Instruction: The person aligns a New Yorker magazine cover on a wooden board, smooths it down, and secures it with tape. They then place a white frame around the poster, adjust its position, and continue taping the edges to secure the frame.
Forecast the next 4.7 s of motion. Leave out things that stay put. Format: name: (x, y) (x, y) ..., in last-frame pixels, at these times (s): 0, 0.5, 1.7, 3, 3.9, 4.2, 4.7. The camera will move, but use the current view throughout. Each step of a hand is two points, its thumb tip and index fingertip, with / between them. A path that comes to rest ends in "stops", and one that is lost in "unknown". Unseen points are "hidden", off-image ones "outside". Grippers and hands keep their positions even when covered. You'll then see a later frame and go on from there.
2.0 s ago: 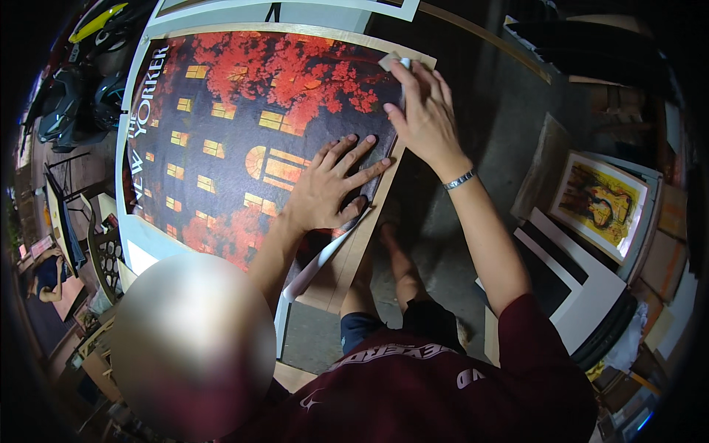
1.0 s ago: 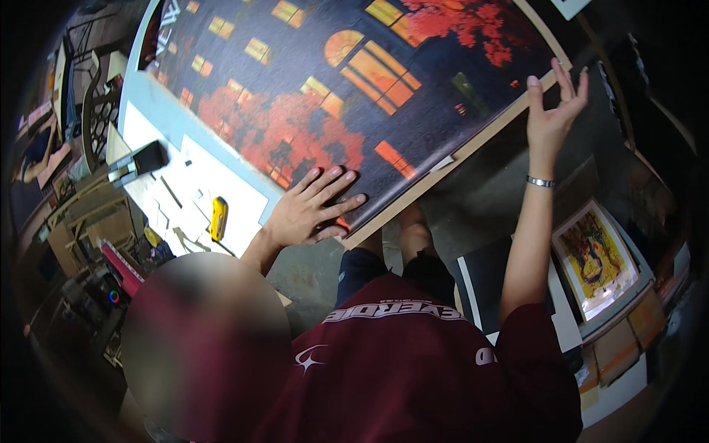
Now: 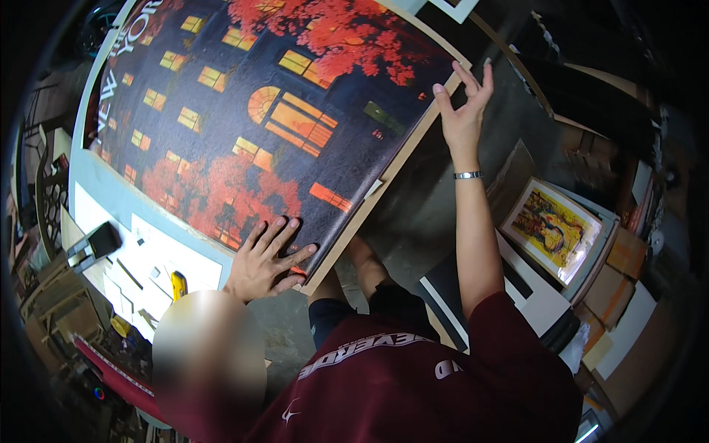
white rectangular mat frame: (456, 8) (456, 8) (456, 8) (456, 8) (456, 8) outside outside
New Yorker cover poster: (235, 97) (235, 93) (232, 93) (213, 84) stops
small piece of tape: (489, 62) (490, 64) (380, 187) (374, 184) hidden hidden hidden
left hand: (304, 281)/(313, 248) (310, 262)/(318, 244) (352, 205)/(360, 192) (352, 208)/(371, 187) (356, 82)/(353, 71) outside outside
right hand: (434, 86)/(486, 62) (435, 87)/(485, 66) (379, 192)/(377, 197) (373, 191)/(393, 198) (532, 5)/(530, 11) outside outside

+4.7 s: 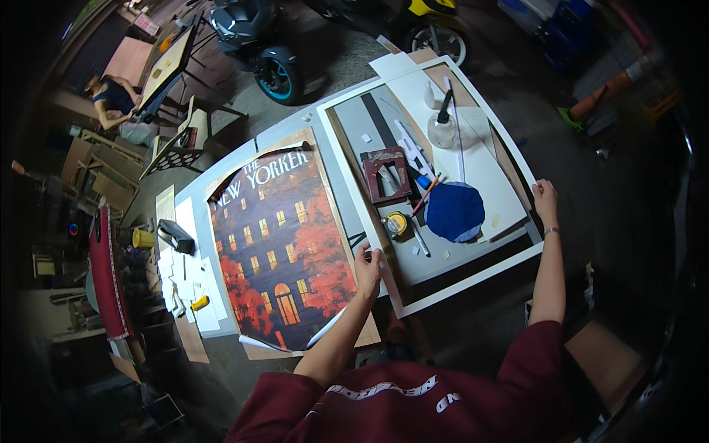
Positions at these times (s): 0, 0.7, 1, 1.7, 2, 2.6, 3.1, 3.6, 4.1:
white rectangular mat frame: (432, 172) (429, 165) (259, 250) (252, 287) (254, 274) (261, 264) (268, 257) (281, 262) (274, 268)
left hand: (378, 249)/(371, 244) (329, 250)/(324, 237) (206, 305)/(199, 290) (227, 339)/(228, 333) (225, 331)/(226, 322) (229, 334)/(239, 325) (240, 327)/(245, 317) (247, 328)/(248, 324) (247, 333)/(249, 329)
right hand: (535, 183)/(537, 184) (595, 112)/(592, 106) (574, 197)/(563, 177) (382, 320)/(383, 315) (381, 301)/(380, 297) (389, 323)/(384, 307) (372, 310)/(370, 301) (391, 330)/(392, 321) (401, 331)/(395, 326)

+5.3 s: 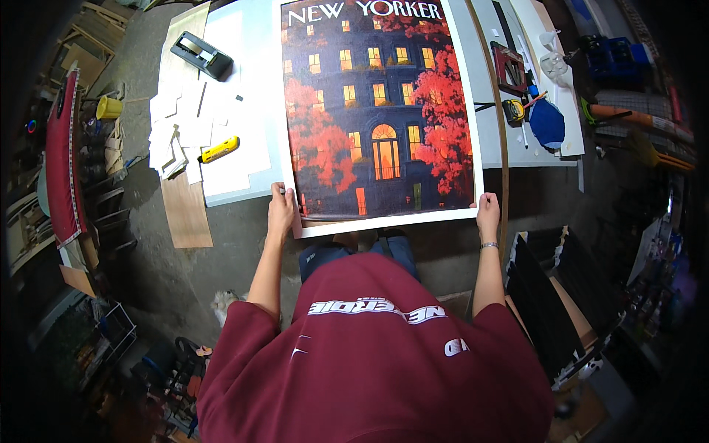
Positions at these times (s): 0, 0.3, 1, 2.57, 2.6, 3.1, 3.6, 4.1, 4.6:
white rectangular mat frame: (379, 102) (380, 103) (381, 104) (381, 108) (381, 108) (382, 108) (376, 96) (374, 105) (368, 119)
left hand: (289, 189)/(281, 186) (301, 202)/(279, 178) (298, 205)/(279, 184) (298, 236)/(295, 228) (300, 236)/(296, 228) (299, 238)/(296, 231) (302, 250)/(297, 241) (311, 253)/(300, 246) (341, 28)/(338, 12)
right hand: (482, 193)/(481, 196) (483, 195)/(482, 197) (481, 192)/(482, 195) (471, 218)/(471, 206) (472, 218)/(472, 207) (475, 220)/(472, 210) (476, 231)/(475, 222) (475, 239)/(481, 230) (473, 246)/(476, 233)

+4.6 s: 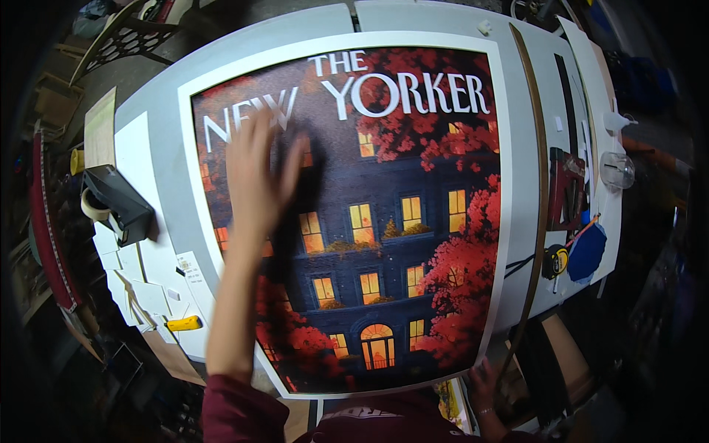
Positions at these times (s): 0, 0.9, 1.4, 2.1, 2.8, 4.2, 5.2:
white rectangular mat frame: (357, 210) (409, 192) (407, 190) (361, 206) (336, 235) (369, 306) (651, 320)
left hand: (293, 149)/(279, 119) (396, 46)/(395, 27) (453, 52)/(450, 41) (279, 69)/(279, 48) (201, 141)/(179, 130) (249, 310)/(242, 298) (522, 361)/(528, 337)
right hand: (471, 373)/(475, 364) (466, 377)/(466, 372) (467, 377)/(467, 372) (472, 374)/(476, 365) (477, 369)/(479, 359) (488, 326)/(500, 322) (663, 311)/(667, 305)

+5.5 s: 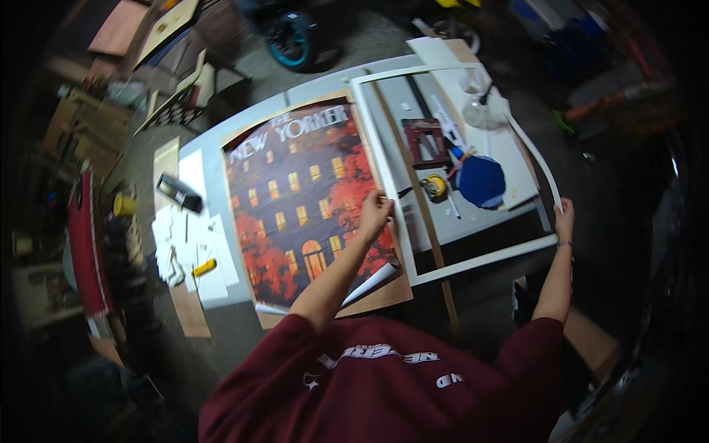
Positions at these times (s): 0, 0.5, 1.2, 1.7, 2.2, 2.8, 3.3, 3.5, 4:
white rectangular mat frame: (460, 166) (443, 159) (432, 170) stops
small piece of tape: hidden hidden hidden hidden (192, 187) (335, 204) (385, 181) stops
left hand: (392, 200)/(388, 194) (327, 269)/(320, 257) (285, 307)/(278, 293) (270, 251)/(269, 244) (271, 255)/(269, 248) (271, 252)/(270, 245) (367, 192)/(377, 178) (367, 187)/(376, 174) (369, 186)/(379, 173)
right hand: (555, 205)/(560, 199) (526, 204)/(534, 201) (381, 274)/(386, 271) (193, 186)/(200, 182) (193, 189)/(195, 189) (331, 202)/(334, 196) (404, 183)/(389, 179) (400, 180)/(387, 178) (397, 180)/(385, 179)

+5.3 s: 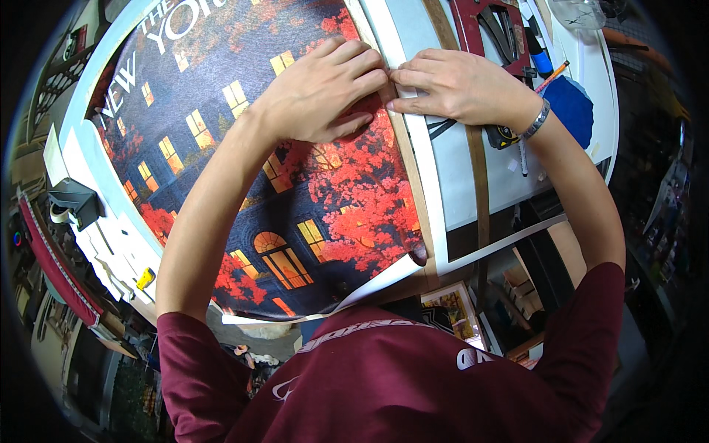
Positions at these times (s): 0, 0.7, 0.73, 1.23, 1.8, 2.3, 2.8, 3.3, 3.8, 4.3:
small piece of tape: hidden hidden hidden hidden hidden (90, 199) (426, 72) (401, 110) (399, 111) (394, 103)
left hand: (363, 116)/(379, 81) (367, 144)/(380, 110) (367, 144)/(381, 110) (378, 142)/(383, 109) (400, 145)/(405, 108) (392, 165)/(399, 127) (398, 144)/(408, 114) (374, 151)/(390, 123) stops
right hand: (429, 106)/(398, 98) (430, 106)/(393, 99) (431, 106)/(394, 99) (357, 85)/(324, 63) (74, 205)/(81, 185) (90, 198)/(92, 189) (414, 68)/(426, 56) (404, 99)/(406, 108) (402, 100)/(408, 109) (397, 99)/(417, 110)

